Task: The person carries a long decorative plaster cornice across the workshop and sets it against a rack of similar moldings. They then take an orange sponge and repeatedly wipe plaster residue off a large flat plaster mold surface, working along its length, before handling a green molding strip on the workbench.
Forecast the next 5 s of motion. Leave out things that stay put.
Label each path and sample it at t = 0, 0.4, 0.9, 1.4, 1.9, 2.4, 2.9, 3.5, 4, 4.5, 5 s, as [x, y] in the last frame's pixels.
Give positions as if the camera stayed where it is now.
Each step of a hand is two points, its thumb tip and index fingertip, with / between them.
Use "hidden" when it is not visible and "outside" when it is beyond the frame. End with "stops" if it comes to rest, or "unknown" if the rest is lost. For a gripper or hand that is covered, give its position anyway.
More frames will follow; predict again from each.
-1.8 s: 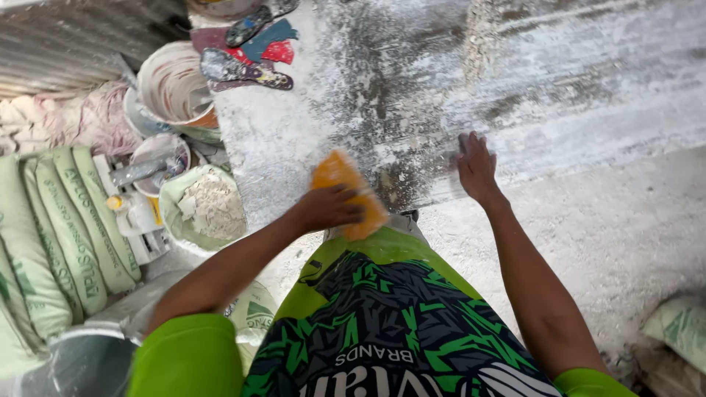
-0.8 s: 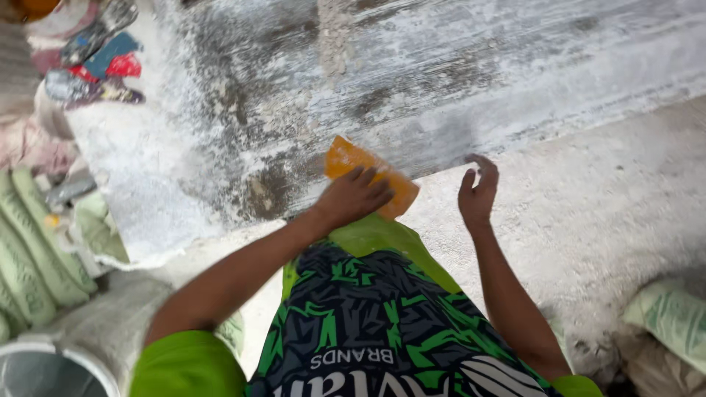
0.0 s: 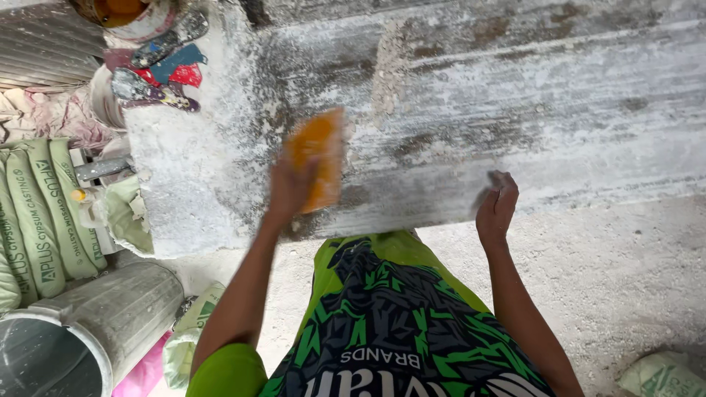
orange plastic scraper: [316, 160] [326, 162] [376, 159] [378, 137] [328, 91] [388, 78] [427, 71] [468, 131] [483, 124] [454, 149] [371, 189]
left hand: [320, 161]/[312, 152] [320, 148]/[312, 131] [369, 141]/[359, 128] [374, 121]/[367, 105] [329, 74]/[324, 58] [401, 56]/[390, 34] [432, 57]/[423, 30] [467, 120]/[456, 95] [487, 106]/[472, 81] [459, 127]/[448, 109] [374, 174]/[359, 169]
right hand: [495, 184]/[497, 168] [455, 158]/[456, 139] [433, 180]/[432, 165] [482, 179]/[493, 159] [505, 171]/[519, 152] [504, 172]/[519, 150] [506, 173]/[518, 151] [510, 167]/[520, 148] [513, 170]/[528, 148] [586, 155]/[599, 132] [579, 162]/[583, 138]

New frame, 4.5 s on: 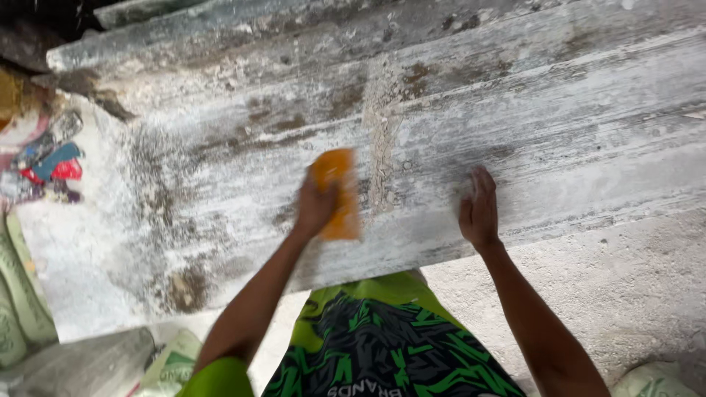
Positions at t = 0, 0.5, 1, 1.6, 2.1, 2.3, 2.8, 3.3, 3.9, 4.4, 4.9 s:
orange plastic scraper: [335, 194] [258, 243] [391, 228] [448, 246] [431, 238] [504, 203] [357, 201] [418, 151] [454, 144] [418, 107] [415, 107]
left hand: [334, 174]/[326, 155] [255, 229]/[247, 223] [384, 221]/[371, 202] [448, 269]/[465, 267] [439, 255]/[458, 247] [511, 223]/[527, 214] [359, 187]/[346, 177] [416, 137]/[396, 122] [452, 123]/[434, 99] [420, 88]/[397, 64] [421, 90]/[415, 76]
right hand: [463, 189]/[472, 164] [457, 196]/[461, 170] [472, 194]/[475, 171] [546, 292]/[543, 267] [573, 270]/[562, 248] [596, 227]/[579, 208] [555, 169]/[561, 146] [549, 153]/[559, 128] [549, 152]/[555, 132] [570, 155]/[585, 133] [598, 161]/[613, 142]

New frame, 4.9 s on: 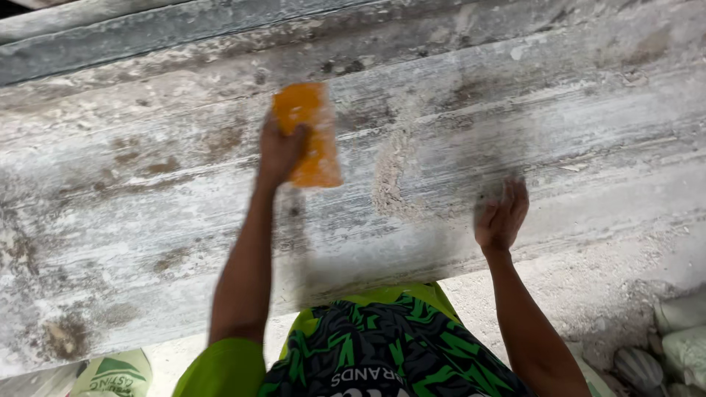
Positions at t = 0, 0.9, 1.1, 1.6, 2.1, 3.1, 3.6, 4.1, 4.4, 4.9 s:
orange plastic scraper: [308, 135] [411, 196] [461, 178] [409, 117] [430, 108] [516, 158] [459, 221] [393, 243] [362, 270] [520, 248]
left hand: [312, 118]/[306, 100] [412, 193]/[400, 175] [459, 169]/[439, 145] [412, 98]/[403, 79] [453, 82]/[440, 56] [508, 150]/[497, 133] [457, 198]/[443, 177] [392, 238]/[379, 212] [357, 263]/[350, 248] [514, 261]/[542, 254]
right hand: [490, 193]/[508, 173] [494, 206]/[504, 185] [501, 202]/[511, 181] [497, 206]/[502, 179] [597, 161]/[603, 135] [588, 166]/[592, 146] [603, 150]/[609, 127] [596, 234]/[612, 215] [549, 265]/[529, 248] [578, 259]/[555, 241]

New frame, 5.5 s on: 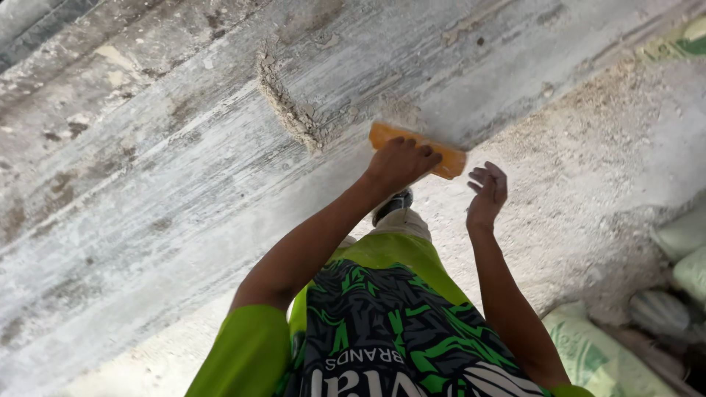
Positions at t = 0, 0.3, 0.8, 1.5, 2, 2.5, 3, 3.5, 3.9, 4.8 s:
orange plastic scraper: [418, 150] [262, 169] [294, 146] [288, 146] [339, 103] [340, 143] [229, 152] [211, 118] [210, 114] [292, 66]
left hand: [426, 165]/[437, 157] [255, 167]/[247, 157] [286, 136]/[269, 123] [279, 137]/[264, 121] [341, 98]/[323, 75] [336, 145]/[318, 130] [224, 136]/[215, 126] [205, 106]/[197, 98] [201, 104]/[182, 93] [290, 42]/[272, 24]
right hand: [489, 169]/[486, 157] [491, 122]/[487, 110] [419, 88]/[417, 64] [421, 88]/[425, 64] [422, 88]/[426, 64] [427, 96]/[433, 74] [425, 99]/[434, 77] [426, 101]/[433, 79] [425, 99]/[431, 78] [445, 79]/[453, 59]

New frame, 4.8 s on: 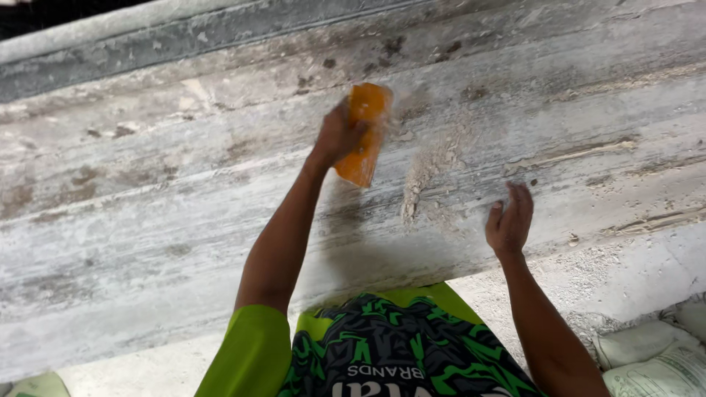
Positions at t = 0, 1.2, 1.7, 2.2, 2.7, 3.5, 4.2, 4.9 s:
orange plastic scraper: [363, 135] [399, 176] [389, 184] [368, 202] [415, 205] [399, 181] [351, 171] [354, 242]
left hand: [371, 114]/[358, 91] [401, 167]/[393, 140] [388, 174]/[379, 154] [367, 192]/[353, 171] [410, 185]/[398, 168] [404, 164]/[396, 147] [372, 148]/[359, 129] [363, 225]/[349, 209]
right hand: [496, 197]/[508, 180] [496, 204]/[508, 186] [497, 201]/[507, 178] [525, 199]/[530, 174] [525, 203]/[527, 178] [528, 202]/[534, 178] [522, 207]/[530, 182] [523, 210]/[530, 185]

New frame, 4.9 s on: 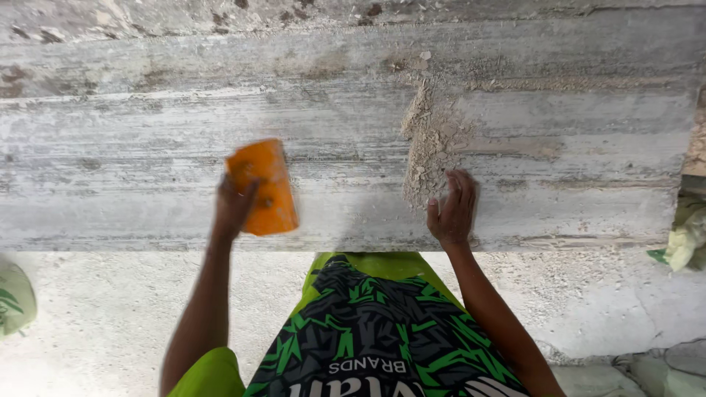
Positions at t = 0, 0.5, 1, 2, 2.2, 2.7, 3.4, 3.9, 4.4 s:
orange plastic scraper: [263, 187] [386, 151] [333, 228] [449, 254] [447, 248] [489, 254] [511, 251] [498, 250] [497, 252]
left hand: [273, 172]/[267, 155] [383, 154]/[385, 125] [323, 252]/[344, 252] [446, 269]/[451, 266] [452, 264]/[462, 260] [497, 272]/[505, 268] [508, 267]/[513, 266] stops
right hand: [433, 191]/[448, 167] [481, 203]/[500, 185] [493, 265]/[484, 258] [509, 319]/[498, 304] [538, 315]/[527, 301] [584, 302]/[570, 288] [553, 288]/[548, 276] [517, 301]/[517, 292] [500, 300]/[502, 291]

